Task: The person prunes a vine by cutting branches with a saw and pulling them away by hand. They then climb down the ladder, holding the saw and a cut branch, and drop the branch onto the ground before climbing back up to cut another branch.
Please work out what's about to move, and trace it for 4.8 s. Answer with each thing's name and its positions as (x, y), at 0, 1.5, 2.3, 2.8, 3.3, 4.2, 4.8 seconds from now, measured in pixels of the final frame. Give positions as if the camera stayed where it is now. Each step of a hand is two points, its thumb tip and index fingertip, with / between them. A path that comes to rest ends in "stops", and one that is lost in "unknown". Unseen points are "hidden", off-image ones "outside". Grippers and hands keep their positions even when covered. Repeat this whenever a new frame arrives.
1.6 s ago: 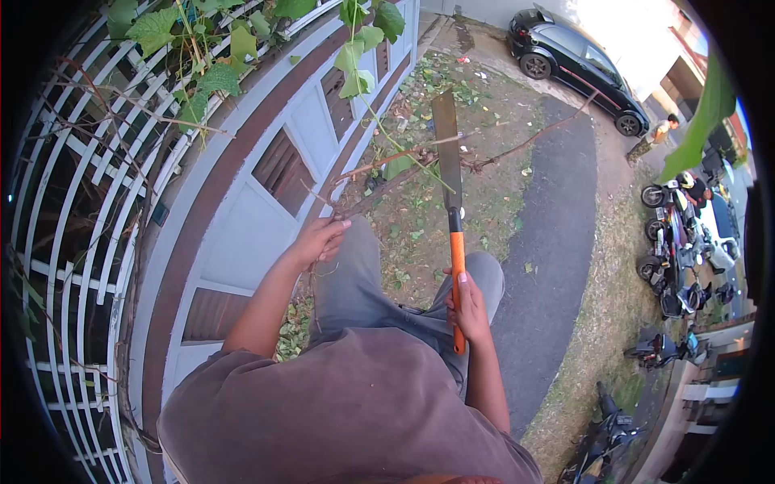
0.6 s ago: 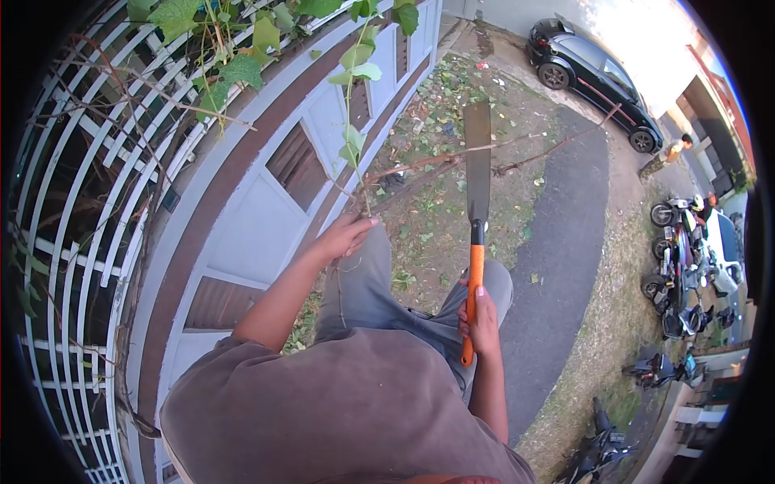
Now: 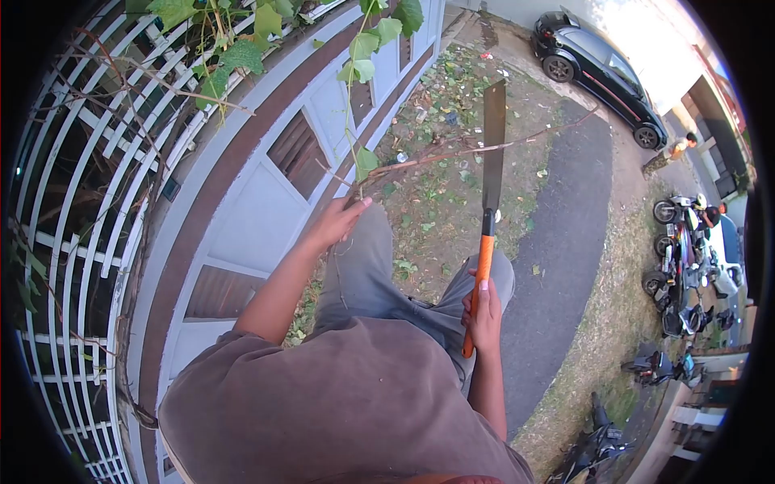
orange-handled pruning saw: (489, 221) (501, 200) (539, 176) (470, 232) (624, 186) (496, 215) (553, 164)
forked brown vine branch: (390, 177) (392, 161) (406, 163) (418, 146) (417, 164) (416, 187) (383, 167)
left hand: (369, 201)/(357, 218) (346, 198)/(337, 216) (353, 193)/(344, 212) (344, 189)/(335, 216) (350, 191)/(344, 214) (363, 207)/(355, 226) (359, 198)/(350, 217)
right hand: (485, 282)/(469, 276) (512, 253)/(495, 264) (538, 246)/(519, 244) (502, 269)/(502, 277) (593, 243)/(574, 234) (509, 264)/(490, 282) (531, 244)/(522, 232)

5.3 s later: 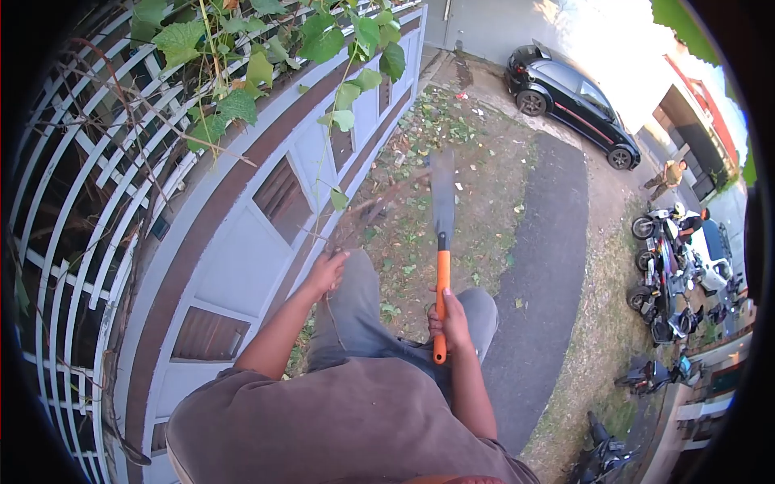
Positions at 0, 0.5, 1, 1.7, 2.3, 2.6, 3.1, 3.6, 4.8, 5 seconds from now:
orange-handled pruning saw: (443, 241) (521, 219) (453, 243) (496, 226) (442, 216) (417, 216) (421, 211) (415, 221) (423, 220) (422, 221)
forked brown vine branch: (361, 221) (372, 217) (383, 233) (375, 223) (370, 209) (368, 199) (362, 205) (368, 205) stops
left hand: (348, 252)/(340, 265) (355, 243)/(344, 261) (367, 262)/(361, 266) (349, 242)/(340, 259) (339, 240)/(333, 256) (344, 228)/(338, 245) (337, 241)/(332, 254) (346, 249)/(341, 261) stops
right hand: (450, 289)/(434, 290) (491, 273)/(484, 264) (455, 286)/(438, 286) (463, 278)/(463, 273) (430, 273)/(440, 262) (416, 270)/(426, 258) (417, 267)/(425, 253) (414, 271)/(419, 260) (421, 267)/(413, 265) (419, 270)/(420, 263)

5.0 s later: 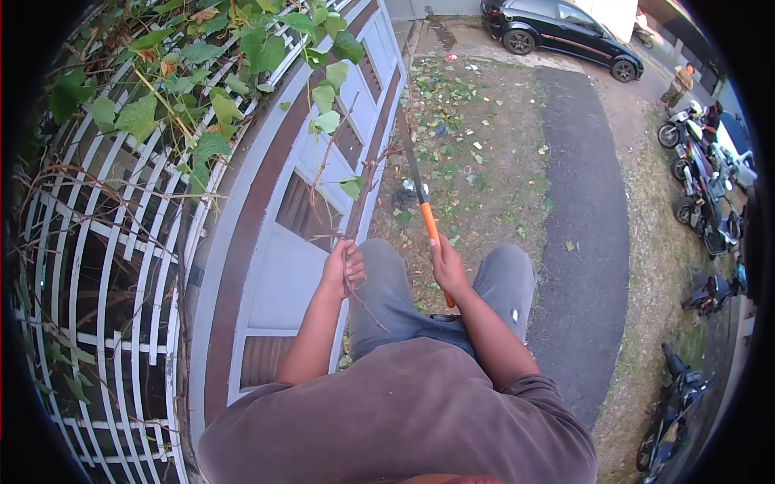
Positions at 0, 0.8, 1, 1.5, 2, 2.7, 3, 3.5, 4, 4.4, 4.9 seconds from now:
orange-handled pruning saw: (421, 192) (425, 191) (423, 194) (405, 210) (402, 201) (406, 197) (398, 187) (419, 196) (426, 188) (418, 214) (391, 243)
forked brown vine branch: (364, 196) (370, 205) (370, 207) (365, 213) (363, 208) (365, 197) (364, 204) (354, 201) (311, 212) (266, 231) (254, 249)
left hand: (349, 239)/(349, 253) (354, 244)/(353, 258) (360, 245)/(359, 259) (357, 246)/(354, 259) (352, 243)/(350, 257) (356, 237)/(354, 251) (358, 242)/(355, 256) (341, 234)/(338, 249) (312, 250)/(315, 262) (292, 259)/(289, 266) (277, 273)/(279, 283)
right hand: (433, 242)/(435, 235) (438, 234)/(426, 238) (436, 236)/(423, 244) (428, 254)/(434, 241) (428, 248)/(434, 225) (428, 242)/(431, 221) (426, 240)/(427, 216) (441, 239)/(445, 218) (459, 233)/(454, 227) (450, 277)/(444, 263) (433, 291)/(419, 290)

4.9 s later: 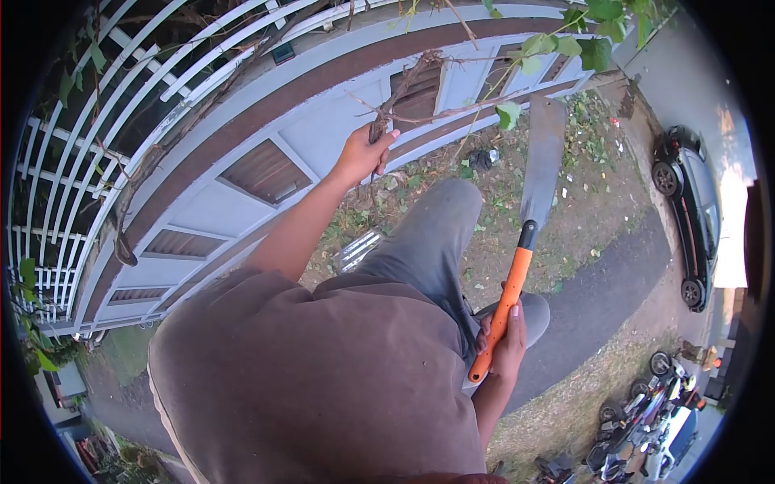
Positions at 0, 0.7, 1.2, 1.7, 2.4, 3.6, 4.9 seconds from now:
orange-handled pruning saw: (528, 235) (495, 222) (505, 216) (506, 218) (582, 247) (525, 249) (523, 251)
forked brown vine branch: (400, 93) (417, 85) (416, 75) (423, 85) (408, 121) (341, 178) (314, 188)
left hand: (399, 135)/(387, 143) (401, 132)/(397, 146) (394, 129)/(395, 140) (398, 136)/(400, 150) (405, 148)/(409, 156) (314, 191)/(320, 200) (289, 202)/(297, 201)
right hand: (519, 305)/(503, 287) (513, 299)/(488, 282) (505, 291)/(483, 274) (503, 290)/(487, 272) (530, 309)/(531, 292) (506, 294)/(501, 289) (507, 292)/(501, 291)

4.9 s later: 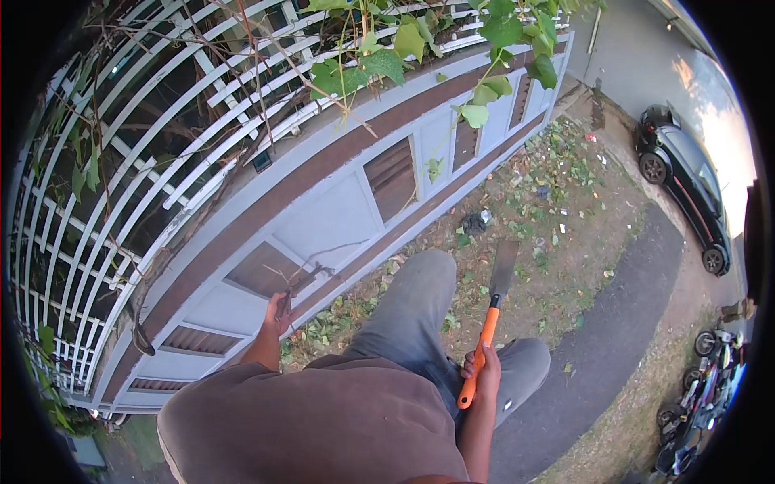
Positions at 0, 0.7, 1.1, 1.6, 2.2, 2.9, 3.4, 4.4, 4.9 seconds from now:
orange-handled pruning saw: (495, 300) (495, 303) (498, 301) (498, 298) (495, 299) (500, 297) (555, 268) (441, 224) (398, 212)
forked brown vine branch: (303, 282) (319, 205) (274, 203) (259, 202) (298, 224) (340, 225) (390, 265) (400, 303) (393, 303)
left hand: (283, 296)/(290, 295) (310, 204)/(302, 184) (258, 189)/(247, 185) (253, 215)/(249, 209) (292, 228)/(294, 224) (355, 229)/(351, 224) (391, 270)/(400, 264) (384, 278)/(386, 257) (334, 237)/(364, 259)
right hand: (487, 343)/(482, 344) (488, 341)/(484, 344) (487, 341)/(483, 344) (486, 339)/(482, 341) (484, 341)/(480, 344) (485, 342)/(481, 343) (509, 304)/(518, 299) (446, 284)/(444, 274) (426, 286)/(425, 265)

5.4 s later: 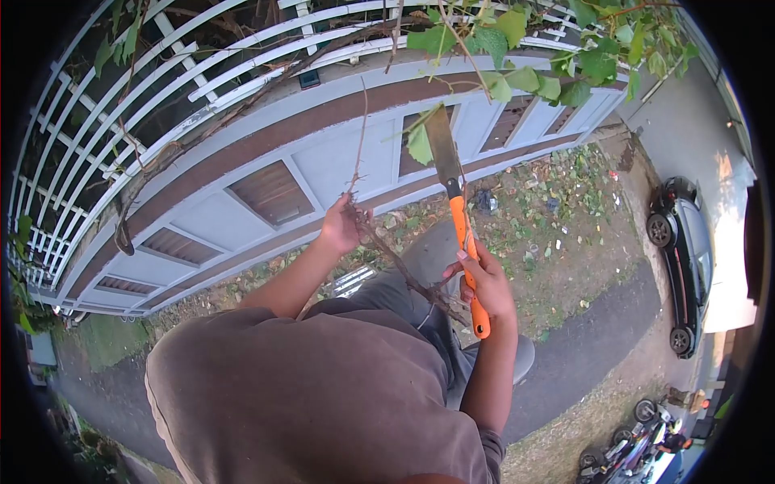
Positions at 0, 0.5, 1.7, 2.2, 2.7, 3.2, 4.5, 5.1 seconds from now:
orange-handled pruning saw: (454, 189) (441, 207) (459, 277) (376, 207) (356, 190) (339, 170) (327, 192) (342, 201)
forked brown vine branch: (401, 266) (281, 223) (303, 166) (258, 165) (284, 180) (286, 159) (302, 164) (302, 166)
left hand: (345, 193)/(355, 205) (217, 173)/(223, 186) (269, 115)/(275, 132) (210, 130)/(225, 146) (237, 138)/(249, 152) (227, 134)/(243, 140) (250, 140)/(264, 151) (251, 134)/(262, 143)
right hand: (460, 253)/(456, 243) (458, 281)/(460, 258) (459, 344)/(475, 318) (403, 259)/(407, 230) (385, 254)/(390, 224) (361, 238)/(369, 202) (355, 254)/(359, 220) (364, 255)/(369, 222)

